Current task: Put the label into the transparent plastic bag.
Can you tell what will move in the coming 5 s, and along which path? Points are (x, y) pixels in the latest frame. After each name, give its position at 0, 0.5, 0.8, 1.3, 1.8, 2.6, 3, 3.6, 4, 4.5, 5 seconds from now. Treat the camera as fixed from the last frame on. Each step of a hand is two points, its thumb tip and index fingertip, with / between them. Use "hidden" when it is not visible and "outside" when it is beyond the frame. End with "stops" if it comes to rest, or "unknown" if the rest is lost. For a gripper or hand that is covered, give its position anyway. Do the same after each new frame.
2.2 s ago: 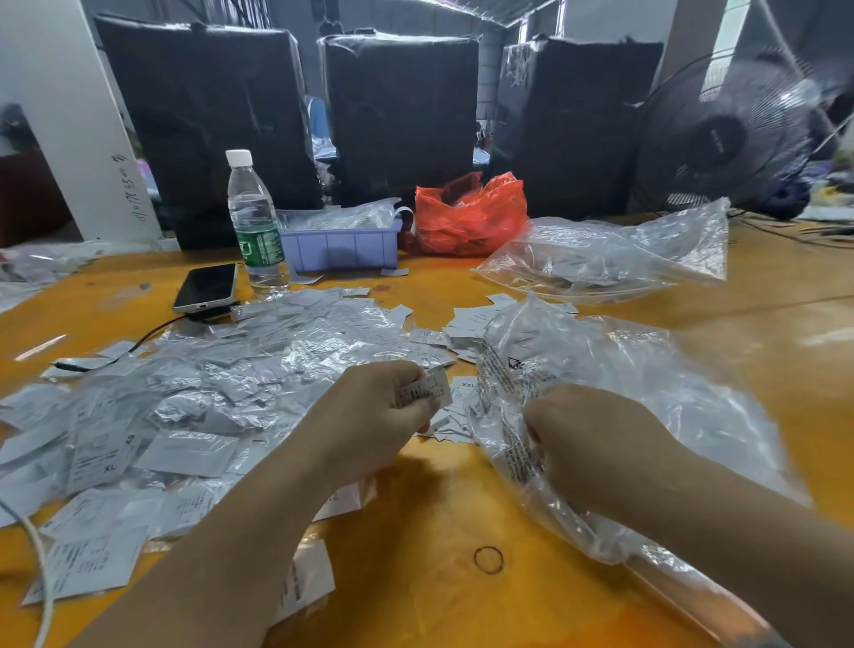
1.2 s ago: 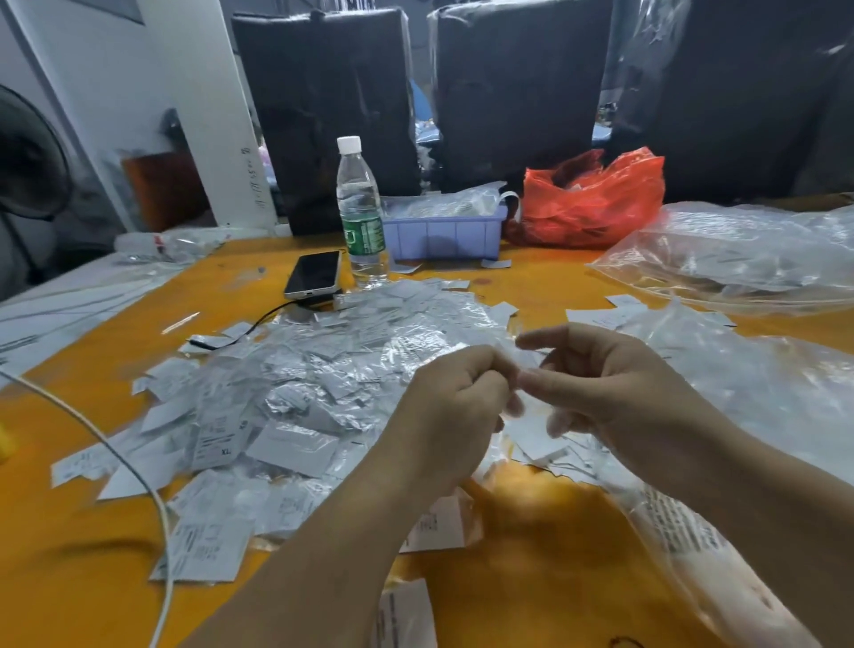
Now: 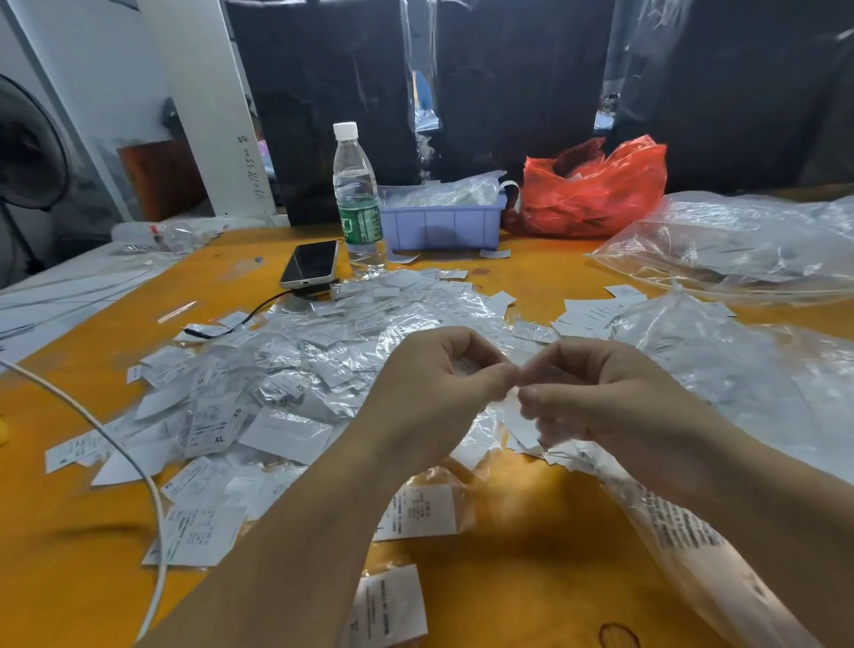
white paper size label: (467, 365) (466, 357) (466, 353) (465, 354) (498, 375) (565, 325) (554, 333) (567, 327) (547, 351) (539, 362) (565, 333)
small transparent plastic bag: (515, 381) (521, 380) (519, 372) (519, 371) (552, 414) (503, 357) (492, 349) (501, 346) (504, 354) (513, 357) (515, 355)
left hand: (521, 366)/(514, 373) (523, 362)/(522, 368) (508, 369)/(511, 349) (509, 366)/(513, 349) (540, 410)/(541, 373) (500, 351)/(499, 357) (489, 336)/(493, 343) (489, 340)/(488, 333) (499, 347)/(493, 335) (515, 380)/(512, 343) (516, 365)/(514, 344)
right hand: (512, 399)/(508, 388) (516, 387)/(541, 412) (528, 382)/(526, 397) (522, 377)/(533, 407) (534, 368)/(519, 382) (568, 354)/(603, 339) (564, 368)/(570, 327) (567, 363)/(592, 334) (544, 379)/(540, 355) (550, 387)/(534, 355) (572, 340)/(561, 340)

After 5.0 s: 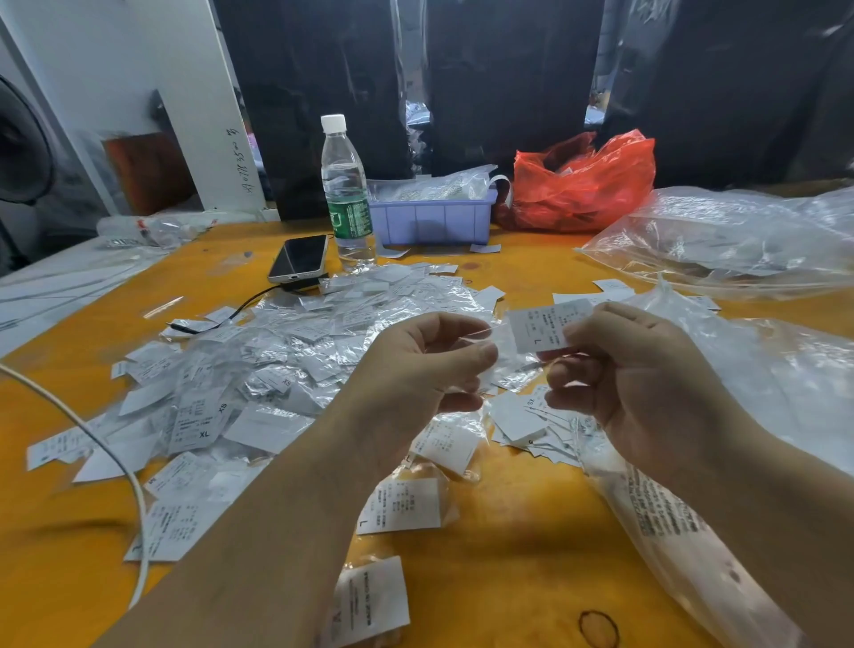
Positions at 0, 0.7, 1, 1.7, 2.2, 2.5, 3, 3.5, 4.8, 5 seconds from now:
white paper size label: (550, 326) (551, 363) (543, 353) (533, 372) (513, 355) (508, 356) (484, 363) (474, 376) hidden hidden
small transparent plastic bag: (499, 347) (505, 348) (500, 346) (504, 357) (508, 350) (505, 351) (494, 363) (488, 373) hidden hidden
left hand: (501, 357)/(498, 337) (504, 363)/(498, 337) (501, 360)/(498, 335) (502, 362)/(496, 340) (500, 372)/(493, 330) (498, 359)/(483, 321) (512, 374)/(499, 328) (512, 385)/(496, 334) (431, 365)/(434, 343) (432, 364)/(435, 343)
right hand: (556, 332)/(546, 332) (524, 364)/(522, 348) (532, 354)/(535, 339) (501, 389)/(507, 368) (516, 364)/(512, 370) (521, 364)/(517, 374) (512, 371)/(517, 368) (511, 379)/(505, 364) (501, 452)/(485, 404) (505, 434)/(492, 406)

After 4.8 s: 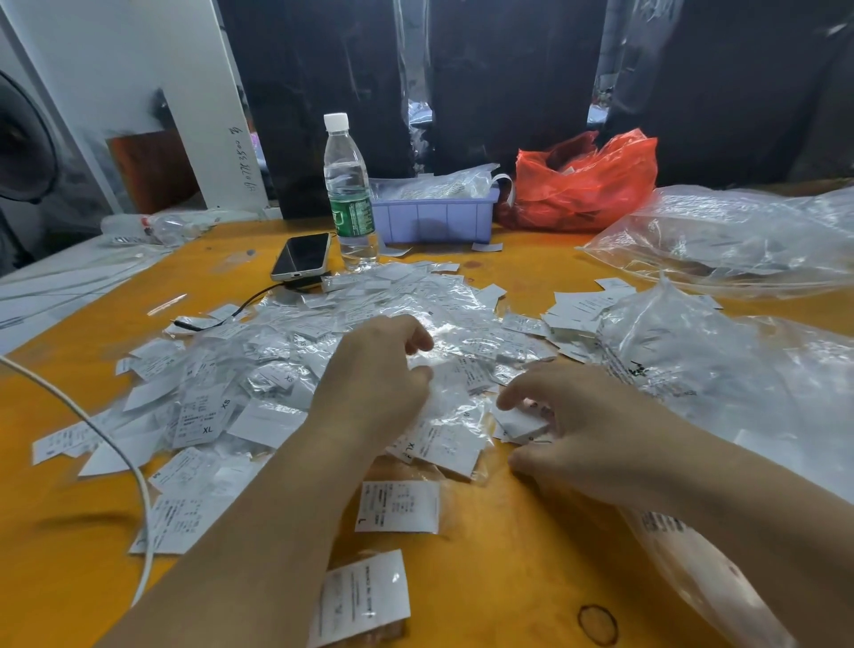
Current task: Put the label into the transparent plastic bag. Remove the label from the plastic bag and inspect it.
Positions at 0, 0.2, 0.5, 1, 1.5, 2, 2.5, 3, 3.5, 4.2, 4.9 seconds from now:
white paper size label: (523, 420) (523, 424) (522, 398) (497, 370) (505, 407) (513, 407) (519, 410) (530, 419) (530, 415) (494, 361) (482, 367)
small transparent plastic bag: hidden hidden hidden hidden hidden hidden hidden hidden hidden (528, 354) (504, 344)
large clear plastic bag with printed text: (731, 421) (731, 421) (731, 421) (731, 421) (731, 421) (731, 421) (731, 421) (840, 476) (822, 467) (724, 424) (724, 424)
left hand: (433, 362)/(435, 340) (434, 361)/(436, 340) (495, 380)/(495, 366) (494, 371)/(495, 382) (504, 393)/(483, 416) (505, 396)/(495, 411) (512, 398)/(498, 421) (522, 404)/(516, 433) (526, 402)/(519, 429) (508, 348)/(511, 326) (493, 343)/(500, 358)
right hand: (501, 448)/(486, 401) (506, 430)/(493, 403) (529, 379)/(509, 377) (532, 363)/(514, 361) (529, 393)/(507, 402) (555, 423)/(559, 435) (662, 435)/(568, 417) (707, 477)/(662, 470) (718, 475)/(694, 492) (542, 390)/(548, 350) (503, 376)/(502, 329)

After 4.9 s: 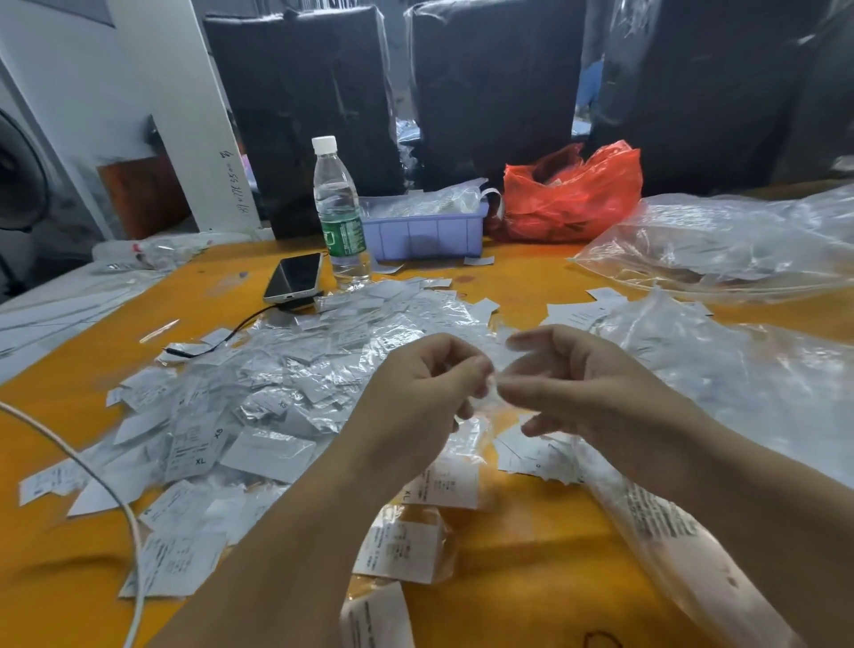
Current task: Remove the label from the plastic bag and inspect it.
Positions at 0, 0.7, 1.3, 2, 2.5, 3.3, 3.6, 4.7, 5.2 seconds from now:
white paper size label: (476, 387) (511, 367) (521, 375) (535, 383) (538, 369) (529, 393) (525, 392) (528, 385) (525, 384)
small transparent plastic bag: (496, 363) (495, 366) (481, 375) (477, 397) (451, 349) (453, 349) (455, 350) (461, 355) (463, 349)
left hand: (486, 363)/(494, 377) (479, 361)/(484, 380) (494, 371)/(488, 371) (506, 383)/(503, 401) (455, 361)/(449, 356) (471, 351)/(472, 356) (485, 354)/(481, 358) (499, 369)/(493, 355) (494, 350)/(490, 351)
right hand: (496, 398)/(494, 348) (516, 375)/(534, 380) (518, 394)/(529, 377) (508, 387)/(498, 375) (524, 373)/(505, 359) (508, 394)/(491, 389) (505, 391)/(490, 396) (508, 385)/(497, 389) (509, 380)/(500, 387)

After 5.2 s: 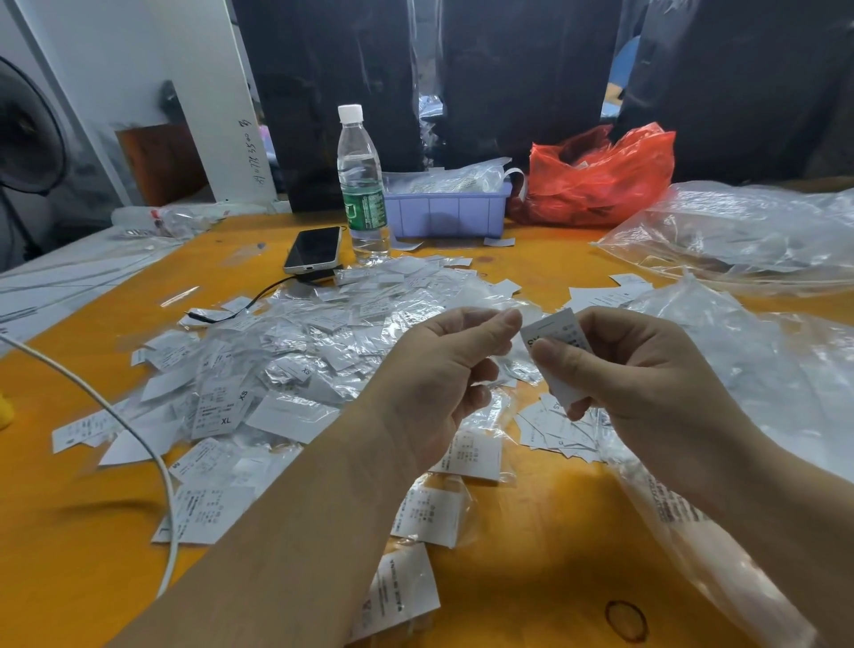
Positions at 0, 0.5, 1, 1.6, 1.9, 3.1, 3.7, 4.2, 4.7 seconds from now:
small transparent plastic bag: (496, 321) (491, 314) (499, 306) (502, 308) (503, 300) (512, 295) (506, 293) (498, 308) (503, 324)
left hand: (530, 322)/(523, 325) (524, 316)/(515, 326) (529, 329)/(521, 328) (544, 332)/(538, 340) (530, 325)/(531, 335) (527, 331)/(527, 349) (529, 337)/(527, 356) (526, 349)/(517, 364) (533, 340)/(524, 368)
right hand: (545, 352)/(532, 360) (545, 357)/(528, 363) (542, 346)/(539, 360) (527, 357)/(535, 377) (547, 343)/(541, 359) (538, 358)/(524, 370) (538, 370)/(529, 361) (550, 353)/(533, 356) (544, 364)/(525, 372)

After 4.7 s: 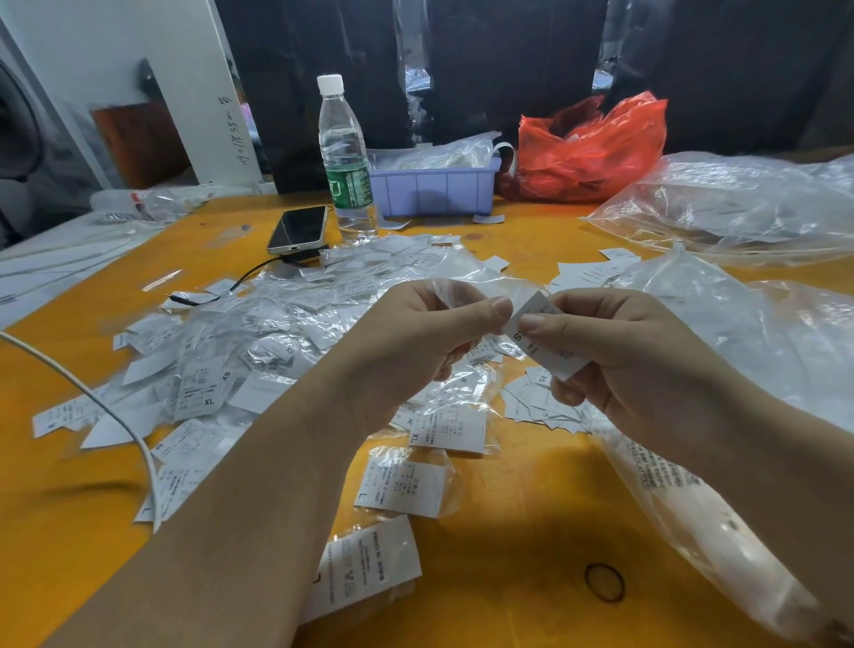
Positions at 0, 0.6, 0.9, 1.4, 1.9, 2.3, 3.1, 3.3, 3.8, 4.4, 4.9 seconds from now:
white paper size label: (548, 335) (534, 349) (539, 359) (540, 377) (540, 384) (542, 381) (552, 346) (554, 341) (553, 344) (526, 313) (510, 302)
small transparent plastic bag: (483, 294) (497, 278) (496, 271) (498, 291) (499, 296) (495, 298) (496, 302) (494, 299) (499, 299) (502, 297) (508, 300)
left hand: (513, 309)/(505, 339) (514, 306)/(510, 330) (510, 293)/(498, 332) (520, 296)/(501, 349) (518, 298)/(497, 347) (516, 293)/(491, 346) (519, 313)/(503, 350) (516, 321)/(502, 348) (521, 336)/(510, 352) (510, 325)/(506, 342) (513, 326)/(531, 323)
right hand: (524, 333)/(507, 343) (514, 354)/(500, 365) (513, 369)/(501, 375) (500, 391)/(498, 393) (504, 391)/(496, 397) (505, 385)/(498, 395) (512, 357)/(529, 351) (520, 343)/(526, 344) (525, 338)/(521, 348) (526, 334)/(509, 340) (528, 339)/(519, 340)

